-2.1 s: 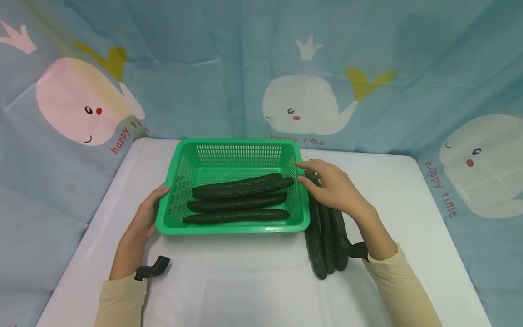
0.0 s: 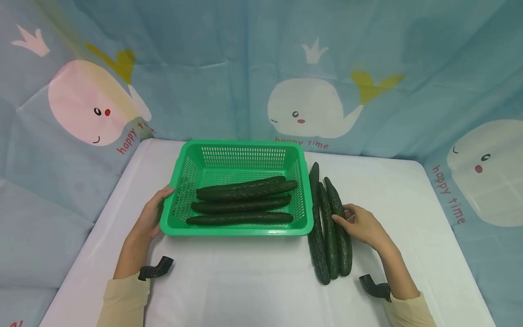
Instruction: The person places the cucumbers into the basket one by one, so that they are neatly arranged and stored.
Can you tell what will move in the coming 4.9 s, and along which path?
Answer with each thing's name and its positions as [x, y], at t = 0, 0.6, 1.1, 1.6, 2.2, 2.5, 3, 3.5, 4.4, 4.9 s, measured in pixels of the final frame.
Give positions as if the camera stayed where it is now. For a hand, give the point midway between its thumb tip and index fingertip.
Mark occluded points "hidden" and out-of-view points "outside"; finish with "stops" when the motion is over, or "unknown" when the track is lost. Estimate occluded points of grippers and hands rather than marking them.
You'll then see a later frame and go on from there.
dark green cucumber: [342, 225] [341, 224] [345, 225] [348, 224] [352, 219] [351, 213] [345, 197] [327, 184] [278, 162] [258, 160]
right hand: [334, 213] [335, 216] [339, 218] [343, 218] [343, 213] [344, 207] [338, 194] [321, 182] [278, 163] [260, 163]

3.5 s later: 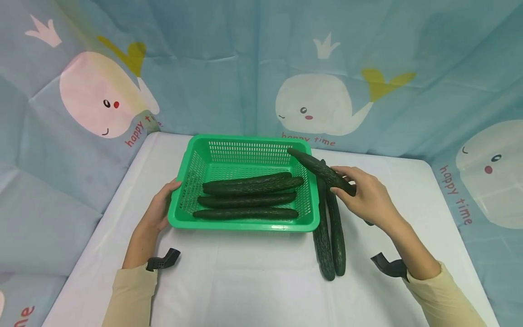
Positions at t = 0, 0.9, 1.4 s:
dark green cucumber: [337, 181] [290, 160] [270, 157]
right hand: [328, 180] [286, 160] [268, 159]

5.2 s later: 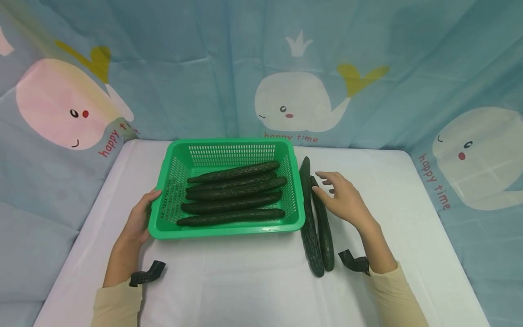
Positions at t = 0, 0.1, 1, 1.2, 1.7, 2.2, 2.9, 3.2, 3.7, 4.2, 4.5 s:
dark green cucumber: [324, 223] [324, 223] [324, 223] [324, 223] [324, 222] [325, 223] [336, 223] [336, 223] [335, 225] [340, 226] [342, 219]
right hand: [311, 181] [312, 182] [315, 194] [316, 198] [315, 203] [316, 204] [325, 207] [324, 211] [327, 215] [333, 216] [335, 214]

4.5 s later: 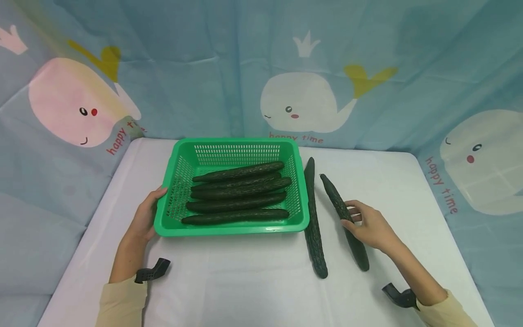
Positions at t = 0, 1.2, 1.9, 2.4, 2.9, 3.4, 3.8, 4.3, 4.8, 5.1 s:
dark green cucumber: [346, 221] [323, 175] [283, 155] [260, 158] [243, 159] [241, 166] stops
right hand: [340, 216] [315, 174] [278, 157] [255, 158] [235, 160] [225, 149] [241, 154] [272, 156] [287, 160] [296, 165]

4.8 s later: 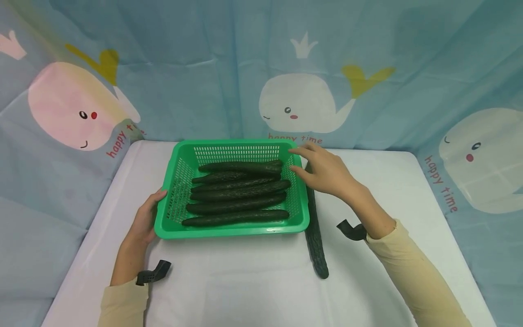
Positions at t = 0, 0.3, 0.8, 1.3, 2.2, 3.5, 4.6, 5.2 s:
long dark green cucumber: [312, 219] [312, 219] [312, 219] [312, 219] [313, 219] [328, 215] [335, 214] [339, 213]
right hand: [286, 161] [295, 166] [303, 173] [309, 179] [307, 198] [317, 201] [325, 200] [328, 200]

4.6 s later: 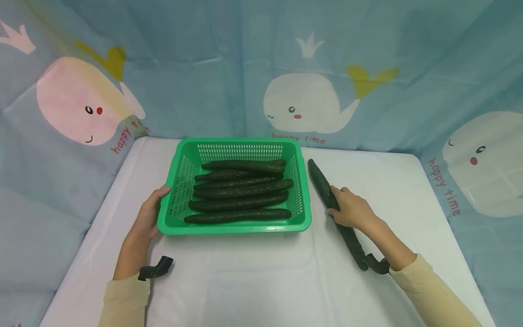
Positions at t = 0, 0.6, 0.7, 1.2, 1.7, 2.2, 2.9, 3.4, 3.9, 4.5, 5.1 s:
long dark green cucumber: [337, 214] [341, 214] [341, 214] [343, 212] [345, 199] [336, 189] [294, 169] [262, 165] [253, 170] [244, 173] [238, 195]
right hand: [327, 200] [330, 200] [331, 200] [334, 200] [338, 189] [329, 181] [287, 165] [253, 161] [240, 163] [230, 168] [246, 167]

